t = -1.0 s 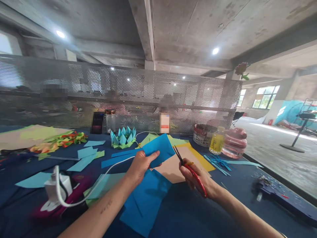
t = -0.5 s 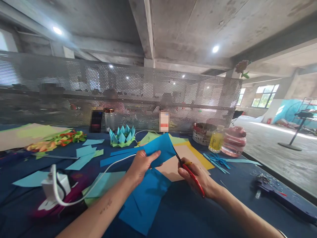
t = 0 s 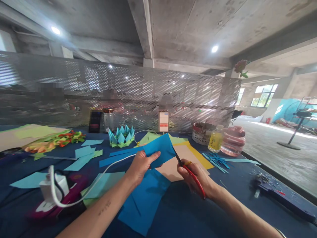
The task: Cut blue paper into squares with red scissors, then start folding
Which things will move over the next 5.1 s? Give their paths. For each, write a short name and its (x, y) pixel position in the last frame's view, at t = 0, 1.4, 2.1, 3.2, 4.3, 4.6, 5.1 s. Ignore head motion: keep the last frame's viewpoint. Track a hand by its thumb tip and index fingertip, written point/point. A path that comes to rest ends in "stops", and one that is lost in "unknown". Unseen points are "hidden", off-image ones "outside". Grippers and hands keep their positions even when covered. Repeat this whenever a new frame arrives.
blue paper square: (159, 149) (163, 154) (164, 154) (168, 158) (169, 160) stops
left hand: (165, 152)/(161, 157) (168, 155)/(167, 154) (169, 155)/(167, 156) (172, 159)/(171, 159) (174, 162)/(174, 160) stops
right hand: (177, 166)/(184, 174) (178, 166)/(185, 176) (178, 166)/(184, 177) (180, 164)/(187, 177) (181, 164)/(191, 178) (182, 164)/(191, 178) (181, 164)/(189, 175)

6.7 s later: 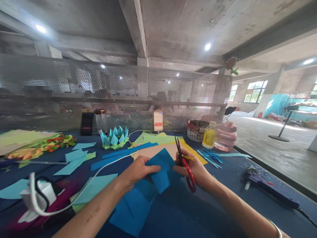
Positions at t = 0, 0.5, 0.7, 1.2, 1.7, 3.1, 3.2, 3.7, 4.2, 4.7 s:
red and yellow-handled scissors: (185, 165) (185, 164) (184, 164) (183, 171) stops
blue paper square: (163, 170) (162, 164) (161, 164) (144, 150) (144, 148) (150, 151) (149, 151) (149, 151) (150, 152) (153, 155)
left hand: (165, 167)/(165, 168) (169, 165)/(168, 165) (169, 165)/(169, 164) (152, 150)/(146, 157) (151, 148)/(147, 156) (158, 152)/(157, 154) (158, 152)/(157, 154) (159, 153)/(157, 154) (159, 153)/(158, 154) (162, 155)/(162, 156)
right hand: (173, 169)/(178, 160) (171, 166)/(179, 160) (170, 167)/(178, 160) (170, 164)/(170, 174) (170, 167)/(171, 181) (167, 169)/(179, 178) (166, 169)/(177, 179) (166, 169)/(180, 178) (166, 171)/(181, 177) (167, 169)/(177, 178)

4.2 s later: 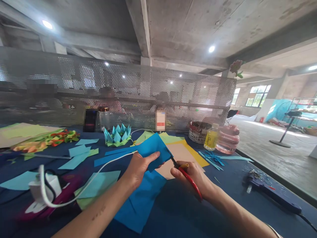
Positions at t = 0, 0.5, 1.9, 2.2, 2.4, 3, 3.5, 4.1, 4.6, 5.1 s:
blue paper square: (154, 151) (157, 154) (160, 156) (162, 158) (162, 158) (163, 161) (163, 161) (164, 162) stops
left hand: (163, 152)/(161, 154) (167, 155)/(166, 156) (170, 157)/(169, 156) (173, 160)/(172, 158) (173, 160)/(173, 159) (173, 164)/(174, 158) (173, 164)/(174, 160) (175, 166)/(174, 156) (176, 168)/(176, 158) (176, 168)/(174, 160)
right hand: (169, 171)/(184, 177) (171, 168)/(180, 178) (171, 167)/(176, 177) (173, 166)/(177, 177) (172, 167)/(180, 178) (173, 166)/(184, 175) (173, 166)/(184, 176) (174, 165)/(187, 175) (173, 166)/(184, 175) (173, 165)/(187, 173)

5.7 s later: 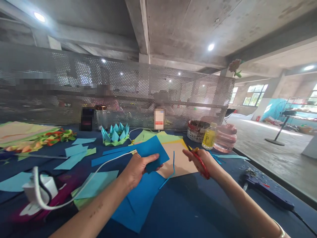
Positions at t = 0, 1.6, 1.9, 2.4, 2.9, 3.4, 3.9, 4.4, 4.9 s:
red and yellow-handled scissors: (197, 159) (194, 166) stops
blue paper square: (153, 153) hidden (146, 180) (152, 172) (164, 156) (162, 157) (163, 153) (152, 159) (150, 160)
blue paper square: hidden hidden hidden hidden (133, 159) (141, 173) (138, 161) (144, 170) (147, 166)
right hand: (184, 152)/(190, 162) (165, 164)/(165, 166) (154, 183)/(156, 170) (161, 171)/(159, 170) (172, 156)/(174, 161) (170, 155)/(172, 158) (171, 153)/(172, 156) (163, 158)/(165, 160) (163, 159)/(163, 164)

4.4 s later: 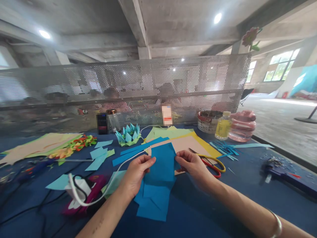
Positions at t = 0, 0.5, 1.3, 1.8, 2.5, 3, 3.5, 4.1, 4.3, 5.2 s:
blue paper square: (164, 157) (162, 159) (163, 161) (163, 161) (161, 164) (158, 180) (158, 181) (162, 171) (166, 158) (167, 154)
blue paper square: (158, 169) (160, 165) (161, 163) (161, 163) (160, 165) hidden hidden hidden hidden hidden
stack of blue paper squares: (154, 198) (154, 198) (154, 198) (154, 198) (154, 198) (154, 198) (153, 193) (154, 184) (163, 164) (165, 157)
left hand: (157, 157)/(151, 161) (158, 157)/(151, 162) (158, 156)/(154, 151) (157, 156)/(156, 158) (155, 157)/(153, 161) (152, 173)/(148, 164) (160, 182)/(154, 161) (156, 161)/(156, 154) (152, 171)/(150, 161) (158, 189)/(157, 175)
right hand: (174, 157)/(177, 158) (174, 157)/(175, 162) (172, 159)/(176, 165) (172, 159)/(177, 164) (170, 161)/(175, 167) (172, 166)/(172, 166) (170, 194)/(166, 171) (168, 174)/(165, 166) (172, 160)/(172, 153) (176, 154)/(175, 148)

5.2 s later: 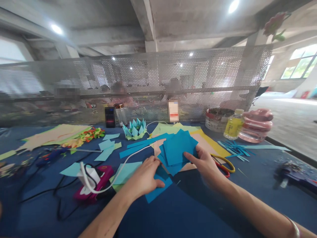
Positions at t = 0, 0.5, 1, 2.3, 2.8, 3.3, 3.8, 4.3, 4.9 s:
stack of blue paper squares: (177, 153) (177, 154) (176, 153) (174, 158) (172, 160) (157, 167) (156, 154) (146, 172) (146, 172)
left hand: (165, 184)/(164, 170) (166, 185)/(160, 173) (164, 169)/(165, 166) (175, 164)/(169, 149) (174, 164)/(172, 154) (188, 203)/(197, 196) (185, 193)/(193, 190) (182, 187)/(192, 186) (177, 174)/(184, 176)
right hand: (185, 151)/(183, 145) (183, 152)/(183, 150) (184, 151)/(182, 147) (177, 165)/(180, 151) (176, 167)/(174, 157) (163, 163)/(166, 164) (161, 153)/(162, 152) (156, 156)/(156, 151) (155, 140)/(155, 137)

